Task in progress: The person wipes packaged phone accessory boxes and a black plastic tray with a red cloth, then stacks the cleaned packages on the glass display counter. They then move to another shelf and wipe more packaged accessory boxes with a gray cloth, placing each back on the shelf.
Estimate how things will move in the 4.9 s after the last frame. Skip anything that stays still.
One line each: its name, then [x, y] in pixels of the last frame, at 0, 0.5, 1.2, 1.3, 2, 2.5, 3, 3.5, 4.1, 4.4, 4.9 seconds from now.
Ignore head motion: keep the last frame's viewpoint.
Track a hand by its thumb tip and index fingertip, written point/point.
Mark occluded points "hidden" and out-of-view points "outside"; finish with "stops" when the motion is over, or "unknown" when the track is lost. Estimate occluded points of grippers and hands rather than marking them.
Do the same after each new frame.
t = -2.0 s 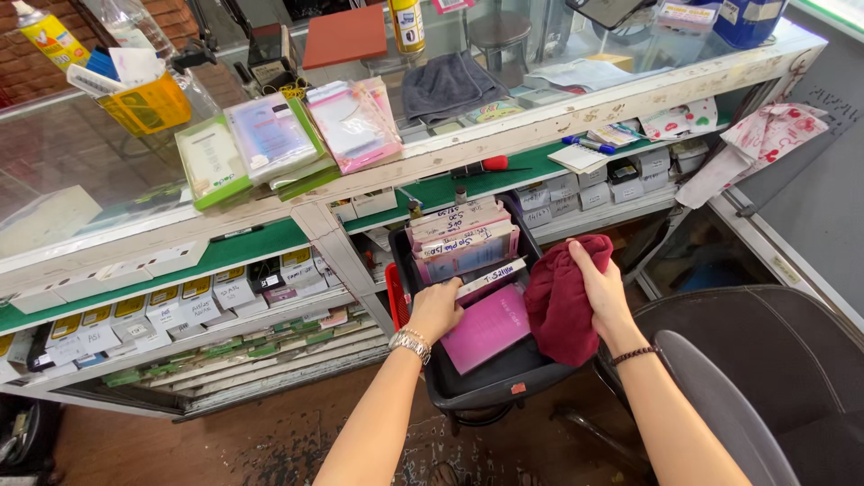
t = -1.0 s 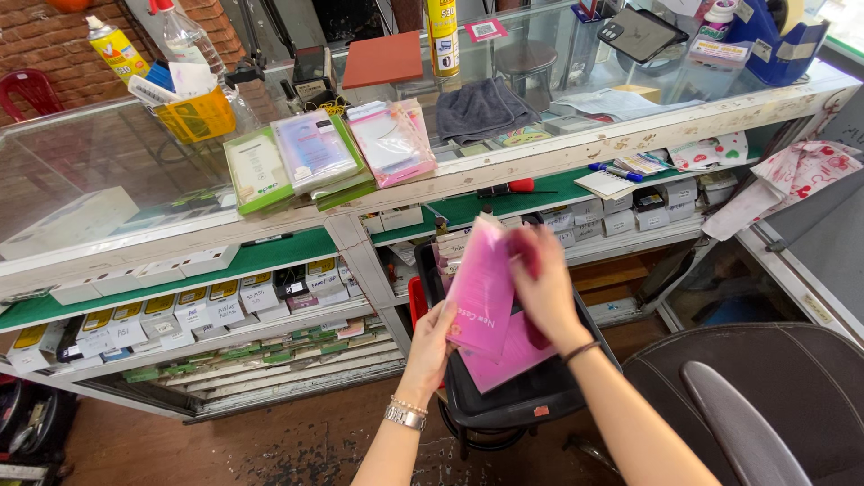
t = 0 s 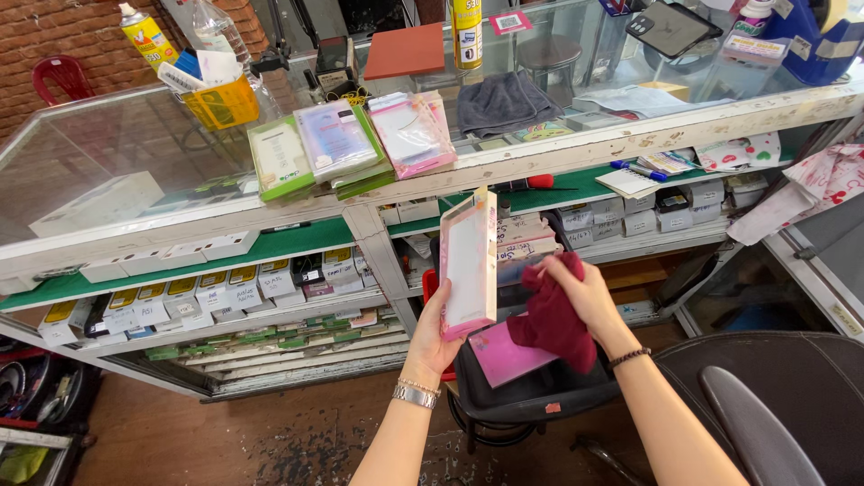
dark red cloth: [553, 316] [527, 336] [557, 277] [585, 296] [566, 309] [533, 298] [511, 330] [498, 320] [524, 320] [476, 310] [530, 326]
pink phone case package: [467, 263] [465, 215] [415, 137] stops
pink phone case package: [516, 348] [516, 348] [516, 348] [520, 341] [533, 306] [507, 286] [485, 281] [480, 275] [488, 261] [508, 257] [465, 278]
left hand: [445, 284]/[464, 277] [449, 246]/[450, 230] [506, 319]/[497, 297] [523, 367]/[512, 313] [511, 337]/[521, 319] [488, 299]/[505, 293] [477, 297]/[485, 289] [470, 290]/[475, 278] [483, 300]/[480, 283] [482, 311]/[484, 298] [447, 295]/[453, 278]
right hand: [549, 260]/[541, 268] [510, 263]/[505, 266] [554, 209]/[546, 208] [587, 225]/[576, 223] [579, 235]/[583, 225] [495, 294]/[499, 254] [499, 284]/[508, 253] [498, 301]/[501, 270] [536, 266]/[546, 249] [475, 310]/[471, 276] [509, 277]/[511, 233]

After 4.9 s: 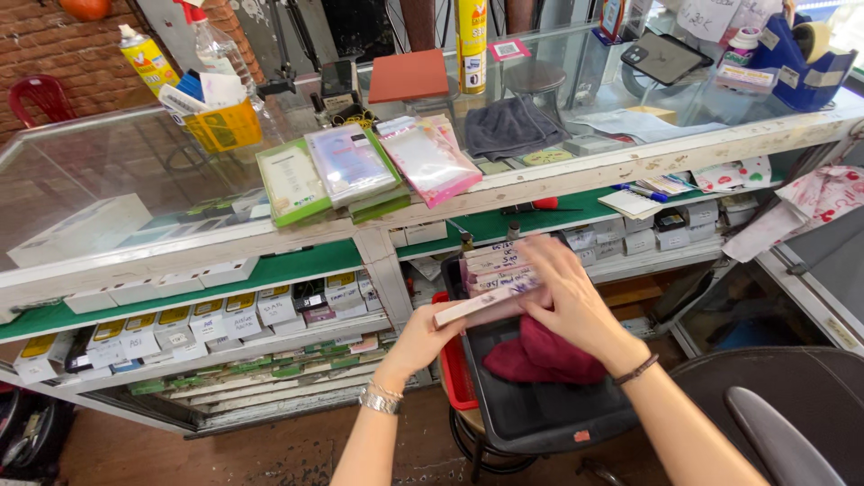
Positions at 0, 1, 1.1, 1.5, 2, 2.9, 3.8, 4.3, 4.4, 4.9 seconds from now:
dark red cloth: [543, 355] [543, 355] [543, 355] [543, 355] [569, 316] [591, 267] [602, 271] [520, 309] [528, 304] [551, 375]
pink phone case package: [489, 302] [427, 131] [429, 133] [422, 134] stops
pink package with blue insert: [506, 286] [506, 286] [506, 286] [513, 286] [522, 294] [530, 314] [529, 268] [513, 314] [510, 312] [487, 297]
left hand: [464, 320]/[469, 301] [456, 231]/[428, 179] [456, 225]/[425, 174] [485, 294]/[480, 277] [495, 311]/[481, 294] [514, 335]/[516, 314] [478, 272]/[478, 264] [476, 297]/[509, 305] [496, 298]/[516, 305] [461, 278]/[486, 271]
right hand: [530, 300]/[531, 255] [472, 154]/[457, 141] [473, 156]/[456, 142] [527, 287]/[534, 283] [573, 321]/[581, 300] [591, 268]/[603, 256] [578, 273]/[588, 257] [504, 326]/[504, 288] [509, 302]/[511, 269] [508, 317]/[511, 288]

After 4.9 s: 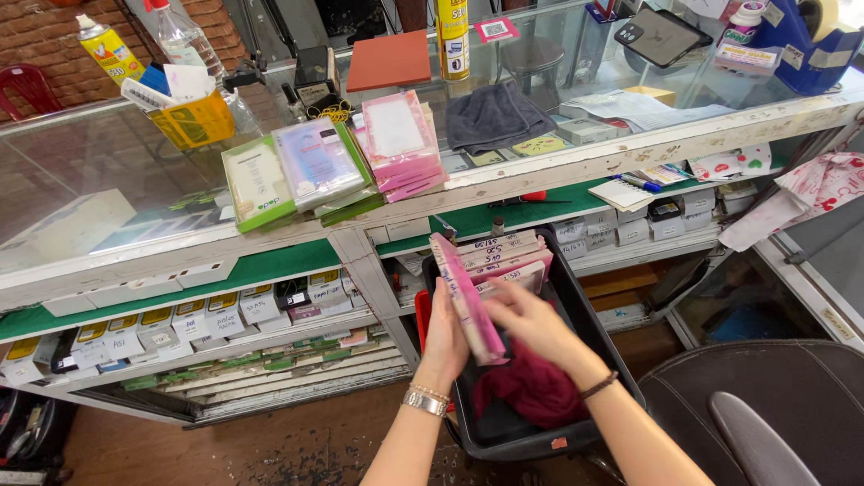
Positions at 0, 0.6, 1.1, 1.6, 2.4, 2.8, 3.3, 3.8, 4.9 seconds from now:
dark red cloth: [529, 387] [529, 387] [529, 387] [529, 387] [555, 264] [492, 274] [541, 287] [493, 320] [536, 351]
pink package with blue insert: [467, 298] [488, 283] [410, 112] [388, 127] stops
pink package with white insert: [510, 282] [510, 282] [510, 282] [502, 286] [495, 299] [469, 306] [474, 276] [476, 307] [423, 99]
left hand: [440, 279]/[468, 270] [465, 280]/[471, 265] [402, 196]/[375, 156] [477, 301]/[466, 282] [470, 314]/[469, 302] [457, 304]/[463, 297] [434, 269]/[426, 266] [457, 299]/[462, 282] [412, 193]/[372, 152]
right hand: [488, 319]/[492, 288] [515, 307]/[510, 267] [439, 122]/[439, 107] [513, 373]/[512, 319] [554, 263]/[556, 232] [496, 292]/[496, 248] [514, 308]/[527, 282] [492, 304]/[492, 274] [457, 128]/[466, 96]

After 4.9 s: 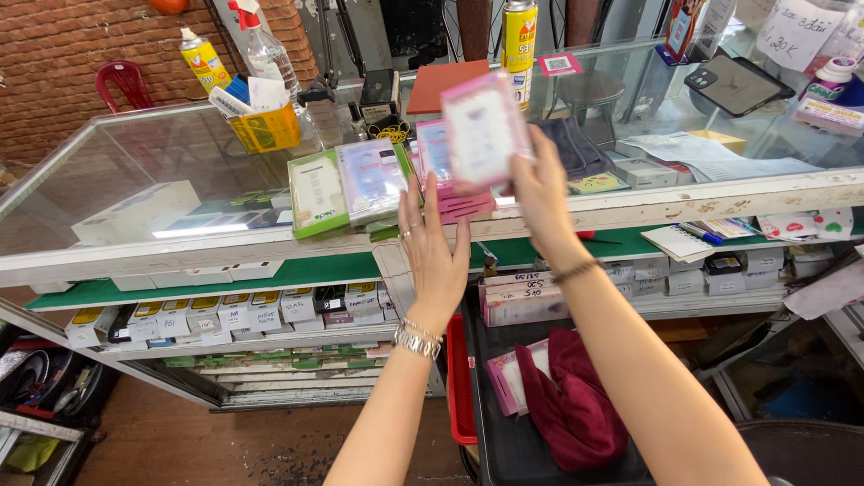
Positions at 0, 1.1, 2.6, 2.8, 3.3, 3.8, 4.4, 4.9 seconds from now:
dark red cloth: [572, 400] [652, 358] [583, 360] [614, 312] [543, 341] [568, 385] [568, 385] [592, 367]
pink package with white insert: [485, 131] [438, 151] [438, 151] [438, 151] [438, 151] [438, 151] hidden hidden
pink package with white insert: [521, 375] [556, 366] [539, 314] [548, 316] [507, 334] [503, 271] [445, 160] [445, 160]
bundle of pink packages: [524, 297] [524, 297] [524, 297] [524, 297] [524, 297] [522, 295] [521, 294] [545, 306]
left hand: [462, 220]/[429, 177] [532, 416]/[524, 342] [499, 334]/[512, 320] [478, 310]/[500, 297] [482, 335]/[493, 305] [398, 264]/[434, 243] [498, 303]/[492, 283] [505, 334]/[496, 312]
right hand: [514, 160]/[526, 130] [653, 358]/[661, 330] [587, 300]/[581, 288] [550, 338]/[566, 307] [558, 336]/[564, 297] [548, 254]/[541, 228] [548, 280]/[554, 272] [585, 373]/[586, 344]

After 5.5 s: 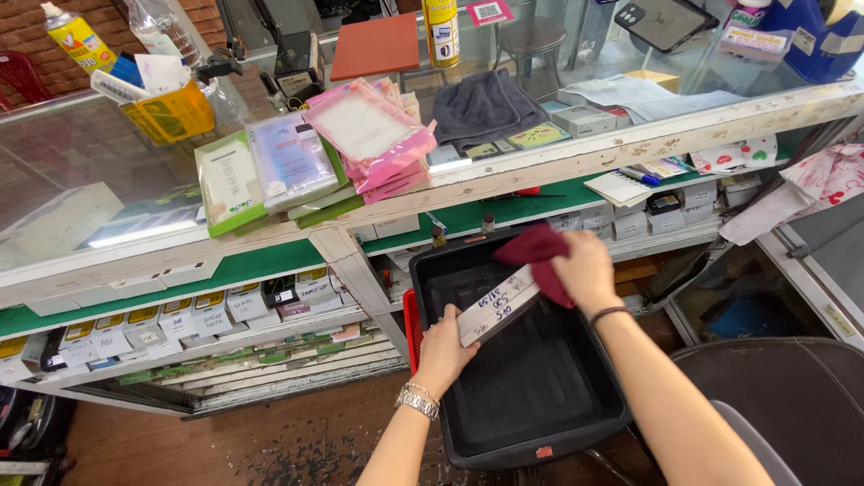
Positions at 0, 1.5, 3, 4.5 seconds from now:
dark red cloth: [540, 259] [521, 362] [514, 321] [549, 306]
bundle of pink packages: [497, 306] [473, 296] [477, 339] [482, 309]
left hand: [478, 348]/[460, 316] [473, 288]/[454, 271] [458, 313]/[434, 295] [472, 294]/[477, 294]
right hand: [557, 255]/[559, 235] [527, 366]/[528, 323] [504, 317]/[510, 299] [544, 292]/[539, 273]

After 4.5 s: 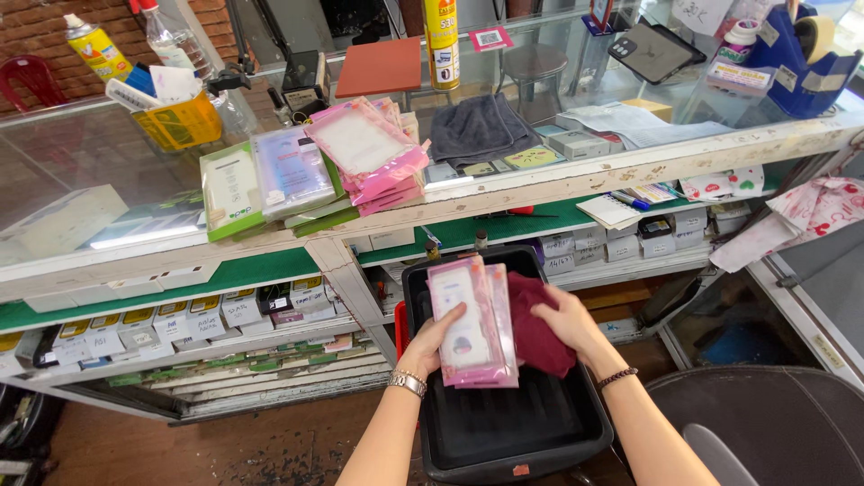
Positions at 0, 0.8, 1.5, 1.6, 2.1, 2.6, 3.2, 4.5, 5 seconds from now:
dark red cloth: [537, 324] [516, 307] [516, 361] [516, 361] [516, 361] [516, 361] [474, 279] [380, 458] outside
black plastic tray: [504, 362] [504, 362] [504, 362] [504, 362] [504, 362] [500, 363] [498, 360] outside outside
bundle of pink packages: [471, 324] [447, 323] [459, 319] [461, 311] [488, 155] [449, 144] stops
left hand: [462, 309]/[468, 310] [435, 308]/[437, 304] [463, 320]/[451, 302] [456, 297]/[454, 295] [422, 267]/[422, 258] [424, 328]/[406, 317] [424, 350]/[403, 320] outside outside
right hand: [533, 310]/[529, 292] [502, 287]/[515, 273] [475, 339]/[488, 286] [476, 313]/[488, 281] [504, 177]/[505, 143] [487, 378]/[475, 324] [450, 291]/[469, 266] [408, 475]/[393, 438] outside

